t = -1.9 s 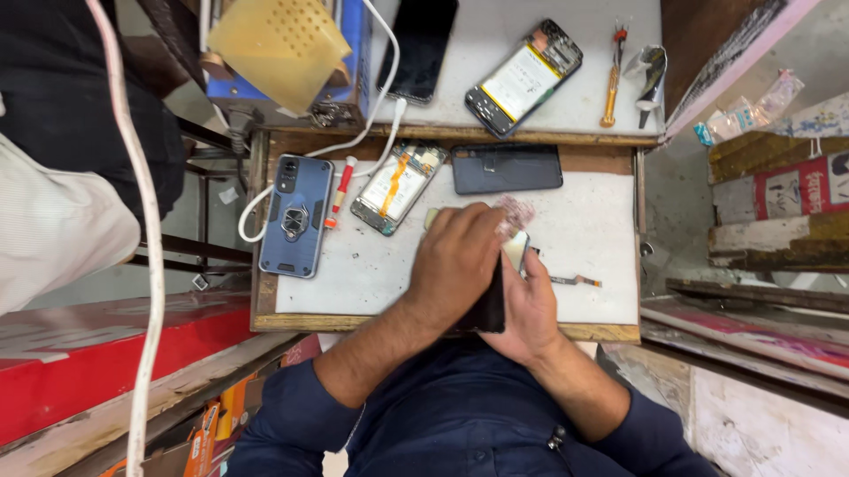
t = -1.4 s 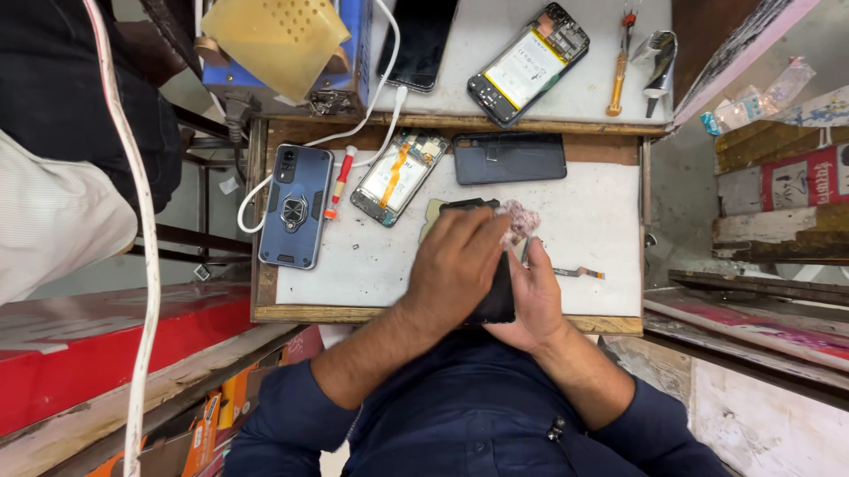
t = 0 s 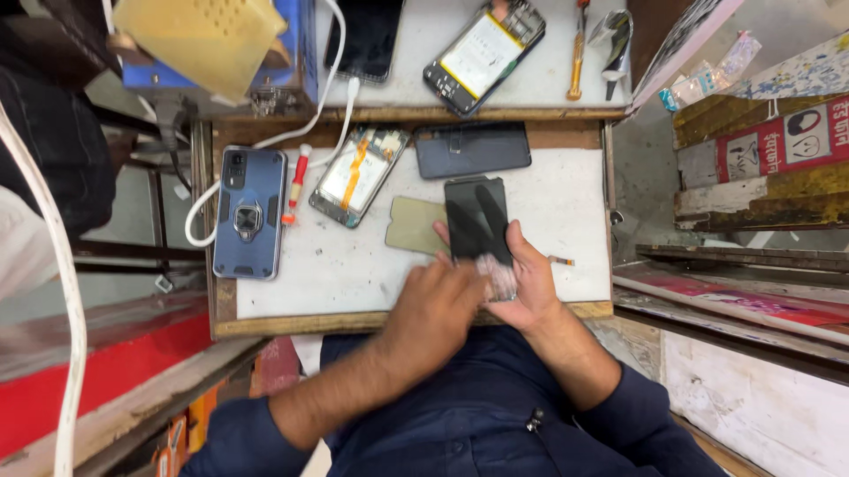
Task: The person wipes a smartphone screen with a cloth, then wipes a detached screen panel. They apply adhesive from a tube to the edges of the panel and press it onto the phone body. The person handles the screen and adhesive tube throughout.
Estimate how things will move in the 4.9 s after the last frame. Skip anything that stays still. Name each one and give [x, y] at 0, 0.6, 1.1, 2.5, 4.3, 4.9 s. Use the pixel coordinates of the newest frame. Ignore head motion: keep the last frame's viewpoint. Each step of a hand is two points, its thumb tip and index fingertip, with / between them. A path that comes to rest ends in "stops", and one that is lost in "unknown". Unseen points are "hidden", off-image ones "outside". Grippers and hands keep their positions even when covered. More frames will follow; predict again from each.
black phone screen panel: [478, 232] [498, 224] [468, 265] [480, 247] [488, 270] [481, 310]
pink floral cloth: [494, 277] [477, 336] [477, 199] [493, 359] [446, 19] hidden
left hand: [470, 298]/[483, 276] [451, 347]/[467, 326] [458, 221]/[474, 196] [478, 374]/[490, 363] [458, 49]/[425, 35] [411, 304]/[482, 340]
right hand: [519, 226]/[468, 214] [539, 206]/[485, 181] [513, 223]/[451, 218] [533, 224]/[470, 203] [525, 269]/[487, 215] [510, 345]/[487, 223]

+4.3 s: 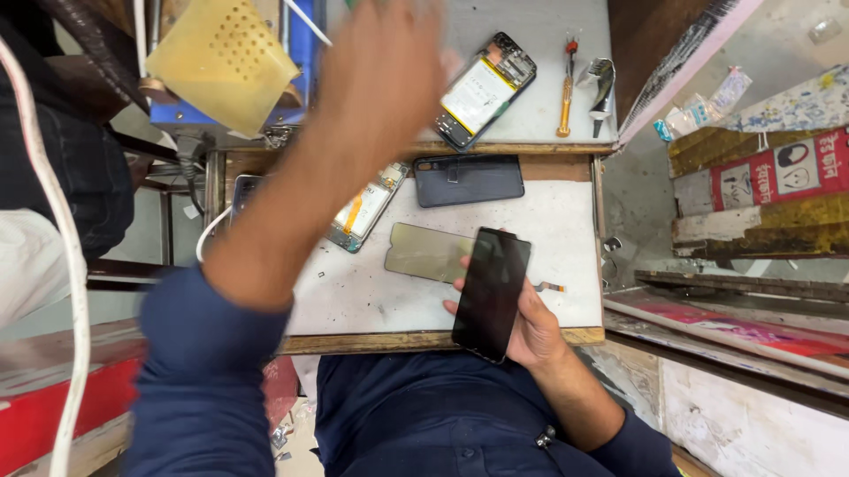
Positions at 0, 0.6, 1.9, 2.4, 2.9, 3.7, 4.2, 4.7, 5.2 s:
black phone screen panel: [491, 294] [483, 335] [309, 272] stops
pink floral cloth: [448, 64] hidden hidden hidden hidden [441, 402] [429, 433] [438, 420] [434, 404]
yellow perforated rubber mat: [223, 66] [223, 66] [223, 66] [223, 66] [223, 66] [253, 232] [223, 233] [244, 150] [268, 59]
left hand: [459, 90]/[430, 77] [416, 327]/[485, 364] [254, 273]/[238, 255] [237, 28]/[223, 5] [227, 101]/[198, 45] [303, 304]/[291, 285] [168, 212]/[172, 211] unknown
right hand: [526, 294]/[490, 241] [512, 369]/[489, 250] [471, 356]/[442, 337] [777, 452]/[831, 436] [569, 307]/[558, 288] [464, 435]/[459, 405] [477, 469]/[472, 429] [463, 446]/[448, 404] [453, 425]/[439, 404]

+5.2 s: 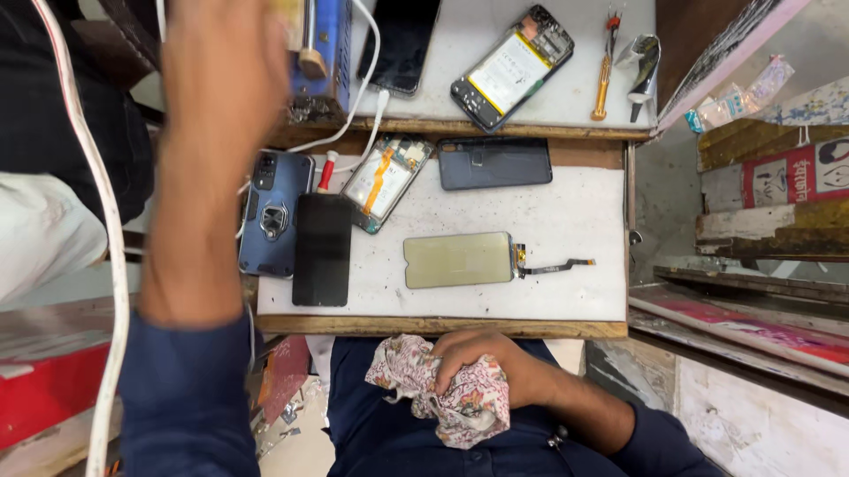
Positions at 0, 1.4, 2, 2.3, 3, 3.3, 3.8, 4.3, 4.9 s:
pink floral cloth: [444, 388] [505, 242] [485, 257] [419, 248] [398, 278] [522, 276] [452, 253] [404, 290] [618, 98]
left hand: [280, 28]/outside [474, 262]/[490, 231] [462, 286]/[479, 238] [421, 272]/[407, 244] [393, 303]/[389, 274] [505, 294]/[517, 267] [434, 284]/[446, 241] [393, 321]/[387, 279] [332, 277]/[289, 242]
right hand: [463, 410]/[449, 388] [582, 288]/[570, 265] [596, 272]/[590, 267] [627, 279]/[619, 275] [601, 275]/[594, 274] [585, 286]/[572, 286] [530, 312]/[514, 319] [492, 348]/[484, 325] [606, 137]/[632, 87]

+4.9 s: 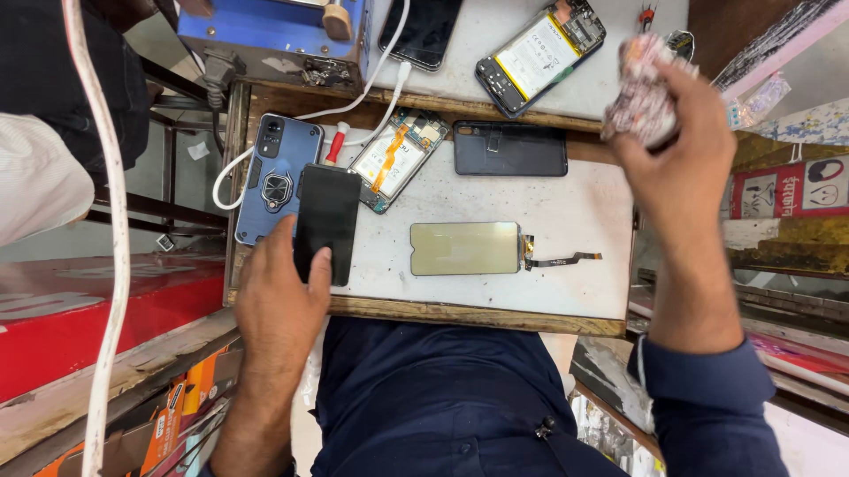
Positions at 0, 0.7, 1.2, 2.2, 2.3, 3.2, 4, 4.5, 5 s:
black phone screen panel: [326, 224] [327, 222] [482, 281] [427, 266] [309, 232] [463, 247] stops
pink floral cloth: [645, 93] [611, 37] [611, 37] hidden hidden hidden hidden hidden hidden
left hand: [332, 253]/[290, 214] [345, 268]/[304, 221] [454, 353]/[432, 278] [368, 321]/[442, 290] [319, 324]/[368, 250] [426, 279]/[433, 242] [428, 279]/[433, 243] [428, 280]/[433, 242] [411, 263]/[410, 223]
right hand: [625, 132]/[662, 83] [540, 233]/[551, 179] [495, 310]/[523, 191] [536, 289]/[535, 196] [498, 280]/[489, 247] [558, 280]/[556, 276] [528, 273]/[527, 260] [520, 276]/[519, 258] [516, 281]/[519, 252]

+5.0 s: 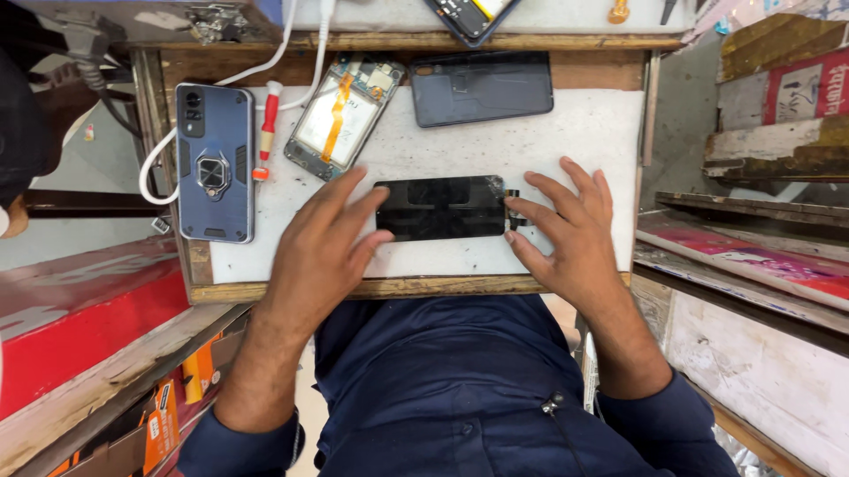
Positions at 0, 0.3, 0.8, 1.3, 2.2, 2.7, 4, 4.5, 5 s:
left hand: [385, 236]/[376, 192] [367, 245]/[363, 222] [391, 247]/[376, 221] [396, 248]/[377, 222] [396, 253]/[379, 227] [402, 256]/[381, 181] [419, 249]/[412, 190] [418, 245]/[409, 195] [269, 189]/[204, 142]
right hand: [510, 238]/[510, 205] [502, 243]/[505, 209] [508, 241]/[513, 201] [510, 241]/[515, 203] [510, 245]/[512, 208] [516, 230]/[516, 204] [510, 283]/[503, 265] unknown

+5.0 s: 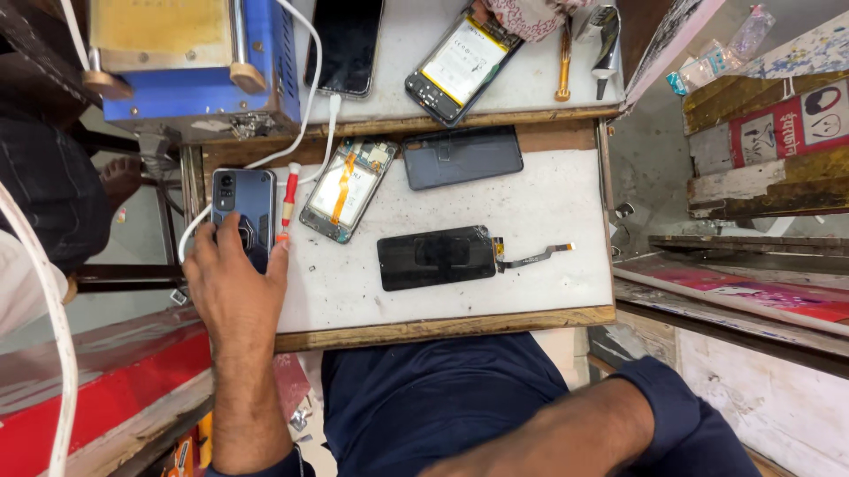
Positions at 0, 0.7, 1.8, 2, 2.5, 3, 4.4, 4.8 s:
blue phone in ring-stand case: [244, 223] [229, 245] [201, 244] [216, 233] [229, 236] stops
left hand: [285, 253]/[232, 217] [255, 268]/[211, 235] [212, 262]/[194, 235] [253, 258]/[210, 230] [418, 287]/[411, 242] [429, 288]/[429, 239] [422, 283]/[414, 230] [420, 267]/[416, 258]

